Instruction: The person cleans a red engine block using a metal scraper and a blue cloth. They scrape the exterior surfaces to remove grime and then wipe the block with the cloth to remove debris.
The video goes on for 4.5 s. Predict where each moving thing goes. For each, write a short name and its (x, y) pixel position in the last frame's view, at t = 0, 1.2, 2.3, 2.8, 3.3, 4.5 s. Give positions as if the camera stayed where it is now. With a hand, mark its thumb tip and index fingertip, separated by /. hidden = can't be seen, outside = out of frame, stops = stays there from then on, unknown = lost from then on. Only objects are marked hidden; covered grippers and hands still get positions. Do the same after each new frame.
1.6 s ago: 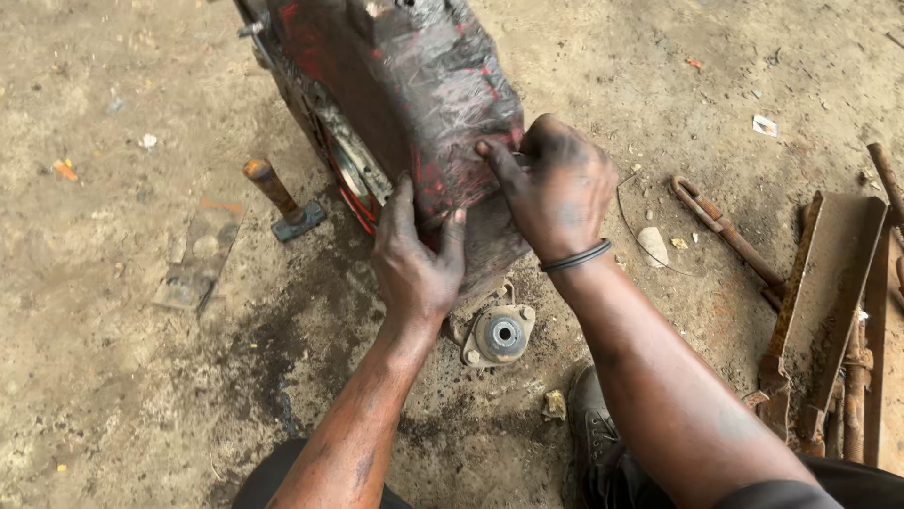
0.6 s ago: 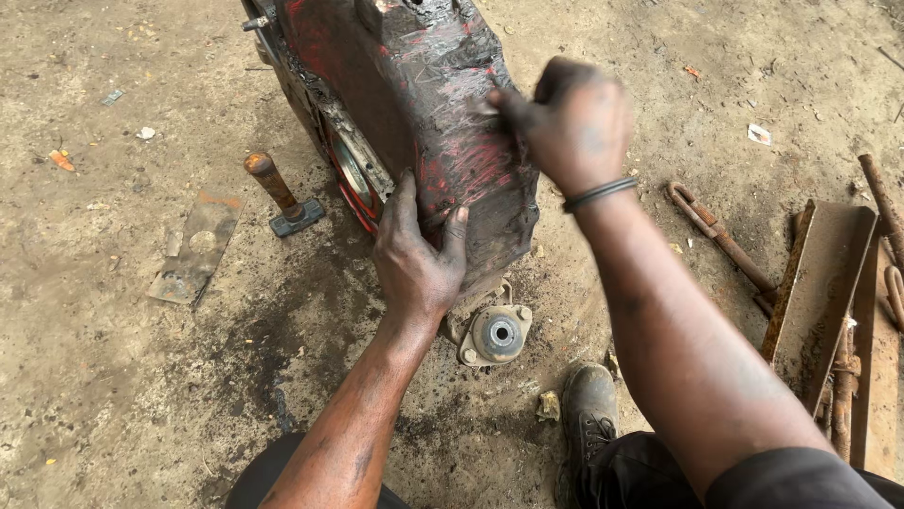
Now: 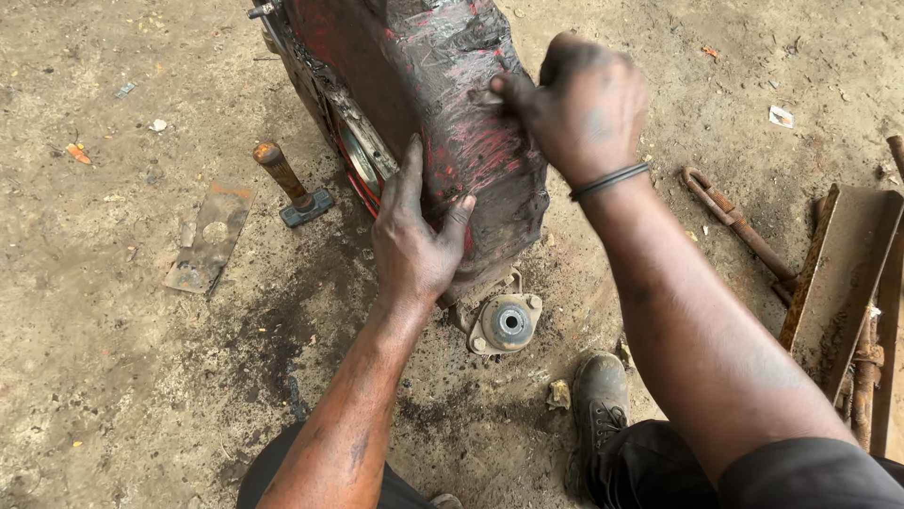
right hand: (477, 92)/(532, 92) (472, 66)/(531, 71) (444, 51)/(503, 45) (458, 28)/(519, 19) (447, 13)/(502, 5) outside

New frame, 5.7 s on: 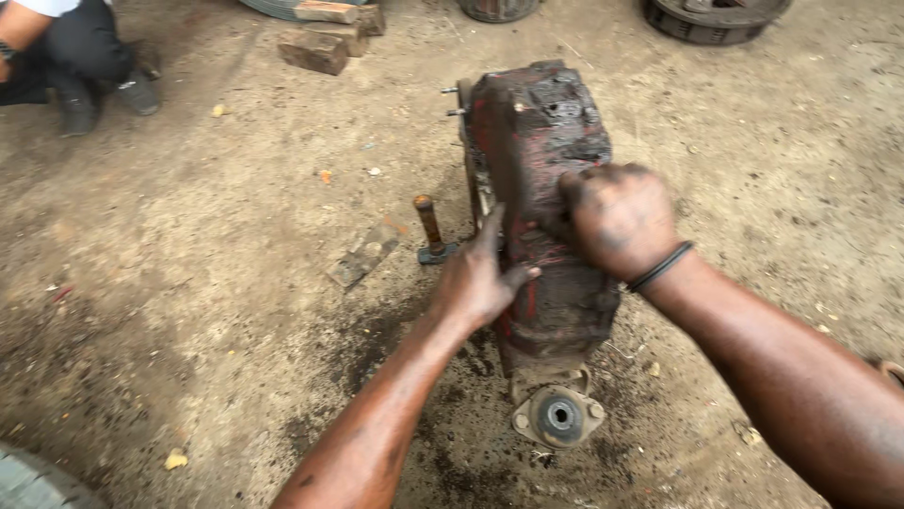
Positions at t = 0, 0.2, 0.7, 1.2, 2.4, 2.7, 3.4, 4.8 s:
left hand: (535, 272)/(496, 202) (531, 271)/(502, 210) (531, 266)/(500, 212) (530, 264)/(499, 212) (534, 268)/(502, 250) (534, 270)/(498, 249) (539, 268)/(502, 264) (475, 232)/(492, 207)
right hand: (544, 205)/(582, 191) (566, 194)/(586, 185) (549, 183)/(578, 171) (560, 179)/(597, 161) (540, 123)/(532, 118) (517, 129)/(510, 130) (511, 123)/(529, 127) (588, 199)/(583, 204)

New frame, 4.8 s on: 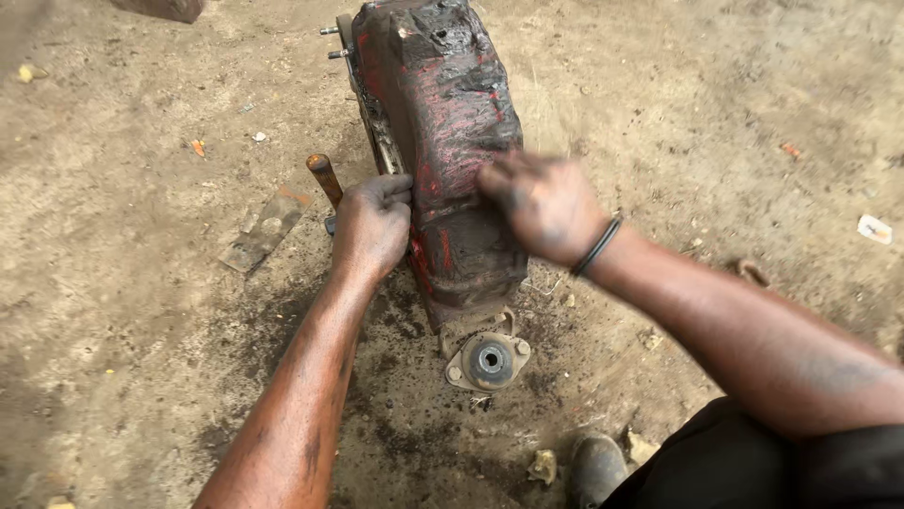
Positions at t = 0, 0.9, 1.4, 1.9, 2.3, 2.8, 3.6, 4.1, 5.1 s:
thin dark metal scraper blade: hidden (501, 206) (502, 195) (534, 200) (510, 202) (525, 204) (501, 210) (534, 207) (523, 216)
left hand: (393, 206)/(408, 177) (429, 186)/(406, 175) (427, 188)/(404, 174) stops
right hand: (507, 160)/(503, 165) (520, 211)/(532, 224) (520, 200)/(530, 217) (549, 194)/(569, 210) (531, 205)/(537, 212) (531, 202)/(544, 210) (511, 211)/(514, 212) (528, 198)/(539, 205) (545, 201)/(551, 220)

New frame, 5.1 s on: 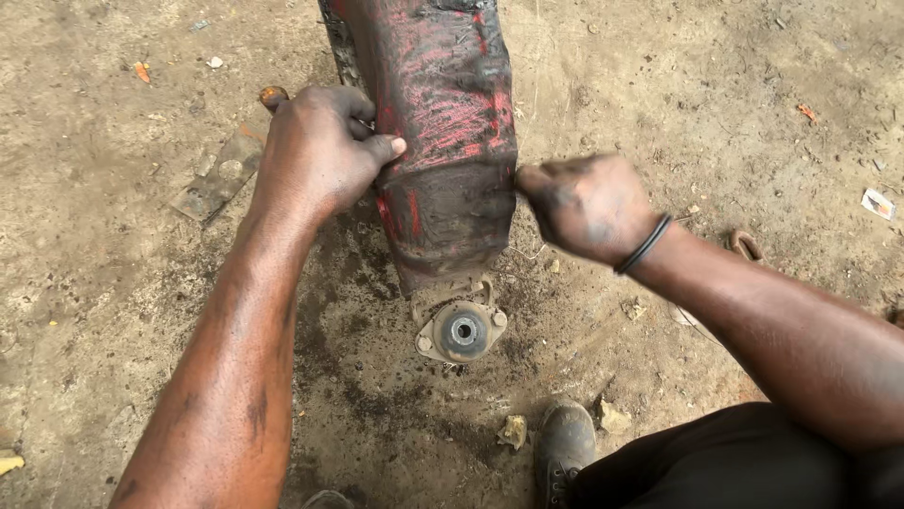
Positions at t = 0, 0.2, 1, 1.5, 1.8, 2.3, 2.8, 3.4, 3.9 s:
thin dark metal scraper blade: (516, 180) (517, 183) (529, 155) (539, 161) (526, 161) (494, 164) (480, 172) (483, 160) (443, 154)
left hand: (400, 146)/(375, 127) (400, 144)/(374, 128) (397, 141)/(375, 127) (403, 144)/(378, 128) (399, 146)/(376, 135) (403, 153)/(380, 142) (408, 148)/(390, 137) (393, 135)/(375, 128) (399, 139)/(390, 155)
right hand: (543, 164)/(547, 186) (535, 165)/(550, 185) (542, 162)/(557, 186) (555, 164)/(558, 175) (526, 160)/(542, 177) (497, 171)/(517, 183) (490, 181)/(499, 174) (483, 153)/(492, 150) (474, 142)/(495, 146)

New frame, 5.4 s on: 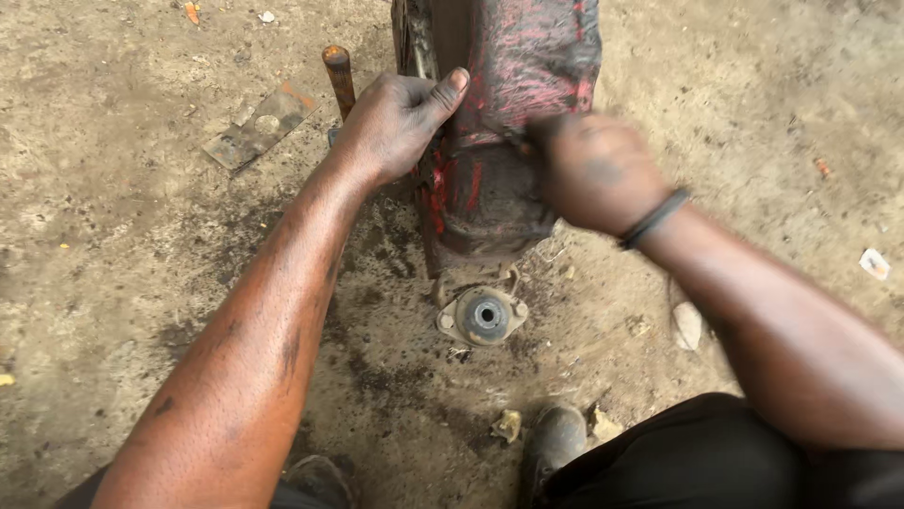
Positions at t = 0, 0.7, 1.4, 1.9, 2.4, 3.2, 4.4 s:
thin dark metal scraper blade: (514, 137) (517, 141) (542, 135) (512, 143) (518, 145) (532, 139) (525, 147)
left hand: (462, 83)/(418, 140) (484, 136)/(453, 107) (480, 142)/(438, 117) (468, 158)/(454, 150) (498, 162)/(499, 157) (463, 104)/(438, 113) (467, 110)/(433, 117)
right hand: (528, 137)/(529, 147) (532, 170)/(549, 174) (555, 164)/(561, 179) (537, 162)/(554, 156) (535, 148)/(542, 117) (536, 148)/(537, 150) (513, 171)/(514, 177)

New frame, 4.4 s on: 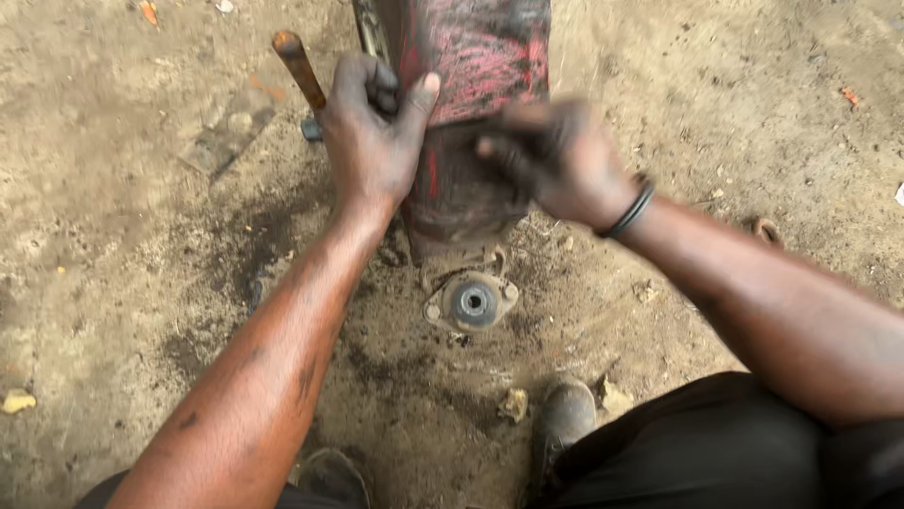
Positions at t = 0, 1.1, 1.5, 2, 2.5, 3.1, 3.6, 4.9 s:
thin dark metal scraper blade: (494, 124) (517, 124) (528, 125) (508, 136) (493, 153) (522, 122) (565, 74) (614, 57)
right hand: (482, 153)/(485, 160) (508, 132)/(528, 145) (520, 128)/(526, 145) (505, 138)/(515, 153) (509, 151)/(521, 166) (522, 132)/(539, 155) (522, 113)/(522, 115) (550, 71)/(546, 94)

